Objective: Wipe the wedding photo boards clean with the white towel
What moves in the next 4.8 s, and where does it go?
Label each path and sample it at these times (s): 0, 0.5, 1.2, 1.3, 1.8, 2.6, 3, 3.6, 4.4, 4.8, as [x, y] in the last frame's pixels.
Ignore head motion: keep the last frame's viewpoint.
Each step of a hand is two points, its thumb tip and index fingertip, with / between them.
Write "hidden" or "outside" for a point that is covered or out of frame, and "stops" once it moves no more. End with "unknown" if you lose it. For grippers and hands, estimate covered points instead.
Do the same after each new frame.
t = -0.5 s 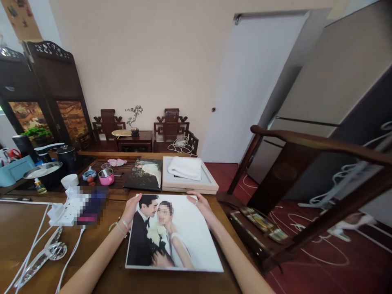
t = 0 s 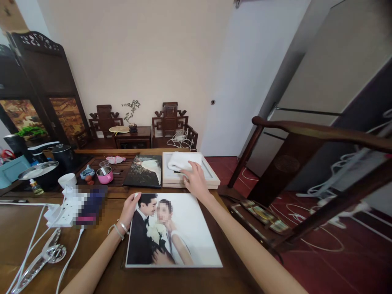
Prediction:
white wedding portrait photo board: [170, 228] [172, 231] [170, 227] [170, 227] [170, 228] [167, 221] stops
white towel: [185, 162] [187, 164] [218, 191] [223, 197] [227, 194] [194, 204] [198, 218] [183, 201] [189, 206] [198, 227]
left hand: [143, 194]/[144, 196] [144, 195]/[142, 193] [153, 213]/[144, 191] [152, 214]/[145, 191] [153, 214]/[141, 187] [152, 216]/[154, 204] [151, 211]/[150, 198] [148, 210]/[151, 199] [146, 208]/[151, 198] [146, 206]/[149, 198]
right hand: [186, 178]/[180, 173] [171, 166]/[172, 161] [222, 176]/[223, 172] [224, 182]/[224, 179] [232, 178]/[235, 175] [198, 225]/[183, 218] [200, 244]/[185, 238] [177, 215]/[165, 208] [190, 225]/[175, 220] [205, 256]/[187, 251]

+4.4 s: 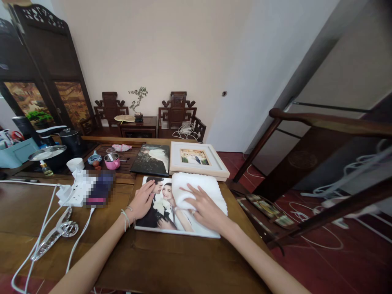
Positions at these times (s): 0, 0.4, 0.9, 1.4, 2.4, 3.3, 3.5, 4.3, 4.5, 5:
white towel: [198, 194] [207, 214] [210, 208] [206, 204] [191, 199] [188, 223] [191, 217] [207, 203] [207, 204] [189, 196]
left hand: [154, 193]/[158, 185] [154, 192]/[156, 184] [155, 192]/[155, 186] [160, 204]/[159, 188] [152, 198]/[157, 187] stops
right hand: [199, 212]/[183, 207] [214, 240]/[195, 235] [215, 231]/[198, 227] [209, 222]/[192, 215] [188, 221]/[174, 215] [190, 255]/[172, 249] [193, 243]/[174, 237] [207, 215]/[194, 210] [205, 222]/[189, 214] [185, 213]/[170, 204]

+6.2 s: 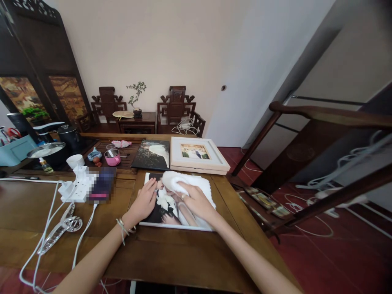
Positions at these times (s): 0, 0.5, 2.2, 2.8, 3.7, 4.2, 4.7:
white towel: [189, 187] [179, 180] [212, 196] [213, 219] [206, 196] [209, 207] [207, 202]
right hand: [180, 193]/[172, 191] [173, 177]/[167, 175] [213, 206]/[200, 203] [219, 249]/[201, 243] [204, 216]/[194, 212] [211, 233]/[202, 232] [206, 227]/[197, 226]

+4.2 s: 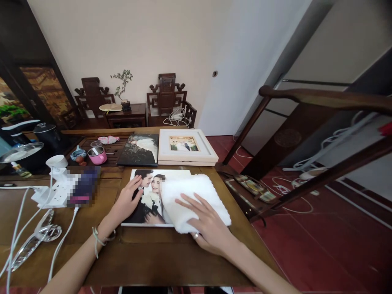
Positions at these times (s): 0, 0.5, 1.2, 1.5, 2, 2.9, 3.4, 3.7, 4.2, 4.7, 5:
white towel: [194, 203] [192, 197] [190, 194] [190, 179] [194, 207] [188, 220] [189, 199] [188, 187] [188, 208] [193, 204] [192, 190]
right hand: [196, 229]/[187, 229] [191, 223]/[182, 223] [190, 218]/[181, 217] [189, 193]/[180, 192] [199, 236]/[189, 237] [190, 254]/[178, 252] [188, 223]/[178, 220] [188, 205]/[178, 202] [193, 238]/[180, 237] [193, 230]/[181, 228] [192, 208]/[182, 207]

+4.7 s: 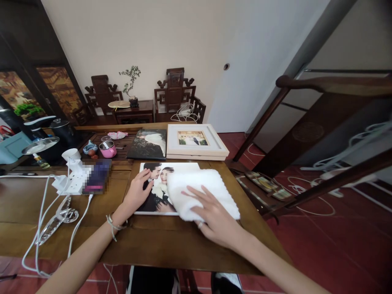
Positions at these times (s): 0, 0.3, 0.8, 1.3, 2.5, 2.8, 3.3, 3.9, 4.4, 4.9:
white towel: [202, 194] [201, 181] [202, 188] [200, 174] [204, 200] [202, 182] [206, 195] [192, 166] [189, 195] [183, 179]
right hand: [202, 219]/[189, 216] [201, 198]/[191, 197] [199, 208]/[188, 206] [195, 187]/[186, 185] [206, 226]/[195, 226] [202, 197]/[192, 195] [207, 218]/[196, 217] [189, 178]/[178, 177] [187, 216]/[173, 211] [178, 196]/[167, 194]

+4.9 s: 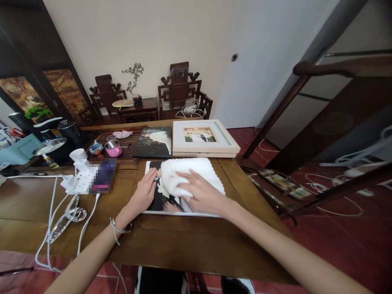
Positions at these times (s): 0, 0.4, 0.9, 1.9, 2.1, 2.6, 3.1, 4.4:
white towel: [190, 178] [197, 196] [184, 181] [186, 211] [202, 190] [161, 164] [209, 174] [219, 209]
right hand: [185, 196]/[174, 193] [196, 218]/[183, 219] [178, 199]/[167, 195] [190, 245]/[174, 243] [201, 207]/[191, 201] [154, 168]/[150, 167] [205, 175]/[201, 170] [231, 239]/[217, 240]

